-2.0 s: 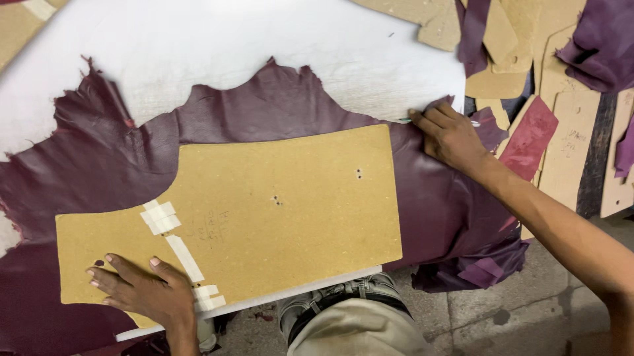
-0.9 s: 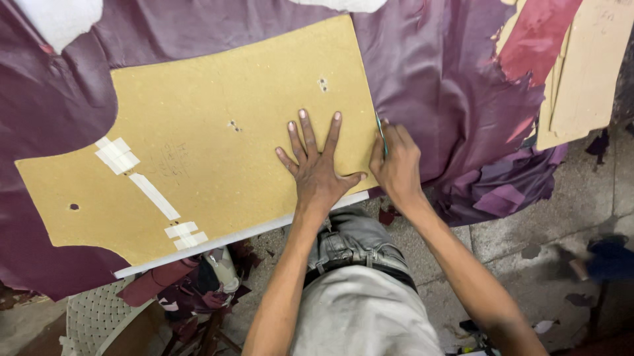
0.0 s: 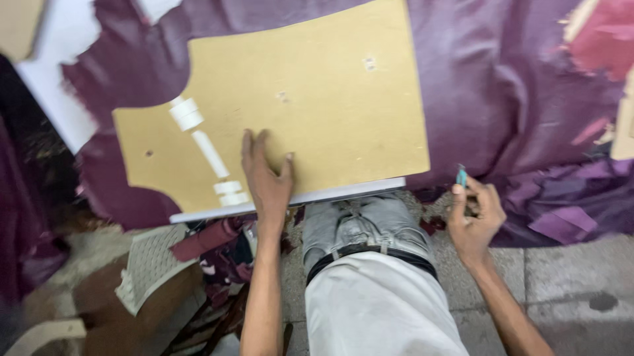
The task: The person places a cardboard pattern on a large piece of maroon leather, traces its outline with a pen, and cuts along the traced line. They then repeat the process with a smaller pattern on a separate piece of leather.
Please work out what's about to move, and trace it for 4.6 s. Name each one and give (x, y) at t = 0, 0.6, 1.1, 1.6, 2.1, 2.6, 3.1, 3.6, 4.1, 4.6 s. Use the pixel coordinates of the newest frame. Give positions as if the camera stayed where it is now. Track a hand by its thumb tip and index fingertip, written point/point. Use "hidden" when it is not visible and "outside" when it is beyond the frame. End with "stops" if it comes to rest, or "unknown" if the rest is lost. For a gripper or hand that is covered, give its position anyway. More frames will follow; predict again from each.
teal cutting knife: (462, 179) (175, 200) (138, 184) (157, 198) (177, 211) (192, 225) (255, 211) (328, 195) (403, 178) (492, 167)
left hand: (290, 157)/(262, 132) (206, 164)/(180, 150) (209, 170)/(194, 146) (211, 171)/(195, 151) (214, 171)/(197, 154) (209, 166)/(192, 154) (215, 165)/(199, 154) (208, 160)/(192, 152) (210, 160)/(192, 155) (215, 186)/(185, 182)
right hand: (455, 185)/(459, 174) (183, 203)/(174, 195) (148, 188)/(131, 179) (179, 196)/(163, 186) (176, 213)/(175, 206) (190, 234)/(194, 216) (221, 216)/(194, 204) (224, 217)/(216, 202) (393, 197)/(366, 174) (475, 182)/(452, 164)

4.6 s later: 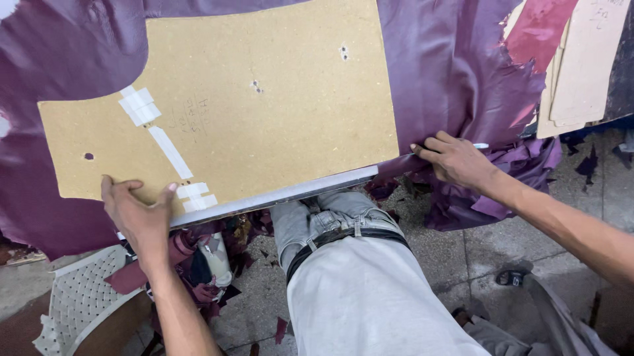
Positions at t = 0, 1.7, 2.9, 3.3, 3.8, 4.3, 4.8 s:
large taped cardboard pattern: (233, 114) outside outside stops
teal cutting knife: (451, 149) hidden (391, 111) (379, 123) (384, 130) (383, 137) (372, 131)
maroon leather panel: hidden (239, 111) (226, 113) (235, 125) (262, 129) (260, 137) (318, 109)
red suede leather panel: hidden outside outside outside outside outside (97, 76)
left hand: (173, 188)/(136, 185) outside (11, 169)/(8, 173) (34, 173)/(13, 163) outside outside (217, 170)/(225, 131)

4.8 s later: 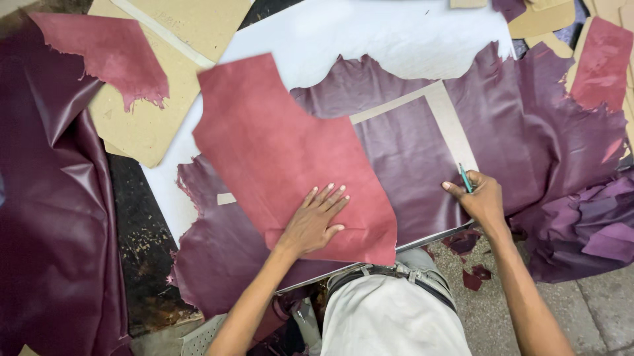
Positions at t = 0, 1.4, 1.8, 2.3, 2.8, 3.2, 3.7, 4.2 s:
teal cutting knife: (466, 179) (479, 171) (480, 156) (343, 213) (355, 202) (423, 183) outside (531, 81)
maroon leather panel: (411, 168) (415, 233) (363, 200) (283, 150) (260, 173) (310, 269) (443, 110) (369, 158)
red suede leather panel: (292, 168) (348, 191) (345, 192) (279, 224) (273, 229) (337, 214) (529, 51) (453, 77)
left hand: (346, 226)/(350, 195) (251, 241)/(231, 228) (243, 240)/(216, 236) (247, 237)/(217, 237) (238, 238)/(233, 237) (295, 227)/(288, 217) (452, 62)/(440, 49) (363, 123)/(360, 116)
right hand: (445, 185)/(463, 196) (454, 183)/(463, 181) (462, 165)/(473, 164) (332, 216)/(334, 198) (344, 205)/(350, 189) (409, 181)/(405, 178) (623, 25)/(616, 23) (509, 83)/(502, 77)

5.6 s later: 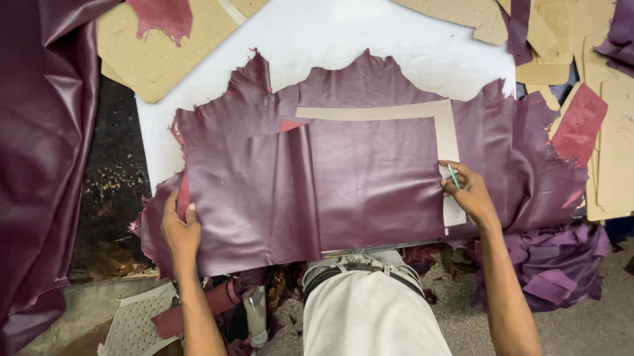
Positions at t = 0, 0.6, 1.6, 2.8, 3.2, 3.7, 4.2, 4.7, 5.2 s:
teal cutting knife: (454, 177) (445, 168) (399, 186) (436, 190) (394, 213) (383, 217) (437, 198) (435, 183) (353, 182)
maroon leather panel: (332, 188) (331, 190) (330, 192) (404, 157) (404, 157) (404, 157) (377, 130) (318, 141) (253, 154)
red suede leather panel: (289, 127) (291, 130) (303, 131) (328, 187) (306, 189) (305, 194) (338, 187) (330, 185) (286, 191)
left hand: (192, 206)/(175, 187) (207, 223)/(192, 216) (216, 213)/(205, 218) (276, 224)/(259, 201) (275, 226)/(256, 202) (272, 227)/(251, 205) (272, 227)/(251, 205) (275, 224)/(255, 202) (288, 218)/(268, 194)
right hand: (443, 182)/(442, 161) (435, 170)/(436, 166) (404, 190)/(397, 165) (421, 188)/(435, 196) (398, 214)/(391, 198) (388, 220)/(379, 205) (418, 191)/(432, 202) (420, 189)/(436, 195) (338, 184)/(343, 174)

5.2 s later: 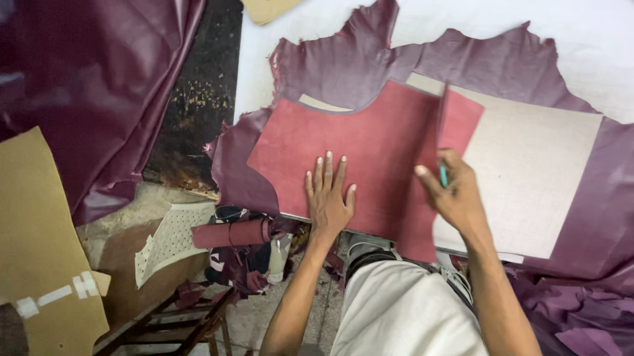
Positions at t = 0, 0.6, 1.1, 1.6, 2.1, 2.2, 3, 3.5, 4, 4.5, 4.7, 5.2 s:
teal cutting knife: (443, 175) (399, 169) outside outside (589, 85) (575, 92) (529, 203) (503, 187) (499, 166) outside (587, 227) (607, 227)
red suede leather panel: (371, 163) (328, 153) outside outside outside stops
narrow maroon leather offcut: (495, 67) (495, 67) (495, 67) (495, 67) (493, 61) (491, 61) (489, 142) (492, 149) (443, 160) (448, 166) stops
jagged curved maroon leather offcut: (337, 64) (337, 64) (337, 64) (337, 64) (343, 63) (348, 62) (290, 94) stops
wide maroon leather offcut: (604, 208) (604, 208) (604, 208) (604, 208) (604, 208) (604, 208) (604, 208) (604, 208) (604, 208) outside outside (596, 221)
left hand: (353, 186)/(342, 157) (357, 194)/(353, 168) (343, 194)/(340, 175) (335, 189)/(332, 171) (302, 98)/(279, 81) (306, 75)/(279, 60) (329, 114)/(327, 103) (460, 107)/(459, 103) (374, 132)/(367, 138) (450, 192)/(445, 158) (456, 191)/(453, 157) (432, 182)/(434, 153)
right hand: (426, 172)/(433, 163) (383, 167)/(387, 157) outside unknown

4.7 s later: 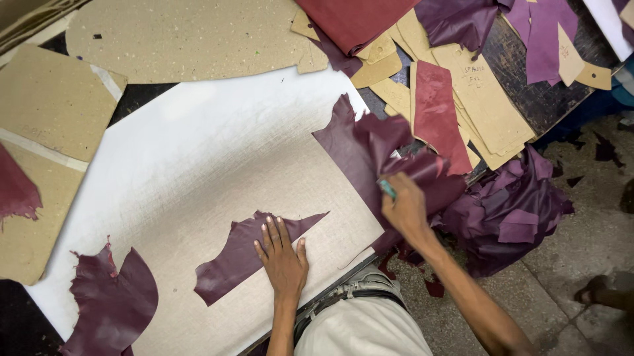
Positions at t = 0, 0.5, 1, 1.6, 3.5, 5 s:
teal cutting knife: (386, 188) (403, 172) (459, 140) (474, 145) (393, 174) (261, 284)
narrow maroon leather offcut: (248, 252) (248, 252) (248, 252) (248, 252) (248, 252) (245, 233)
wide maroon leather offcut: (391, 168) (376, 186) (371, 176) stops
small red leather piece on cardboard: (437, 114) (437, 114) (438, 109) (431, 78) hidden hidden
small tapered cardboard pattern: hidden hidden hidden (440, 134) (332, 182) (266, 253)
left hand: (302, 238)/(278, 220) (285, 246)/(268, 225) (241, 283)/(217, 271) (240, 296)/(215, 288) (234, 279)/(221, 262) (229, 268)/(220, 273)
right hand: (389, 190)/(383, 177) (393, 170)/(389, 162) (442, 155)/(465, 127) (453, 152)/(469, 133) (368, 182)/(355, 183) (253, 295)/(235, 267)

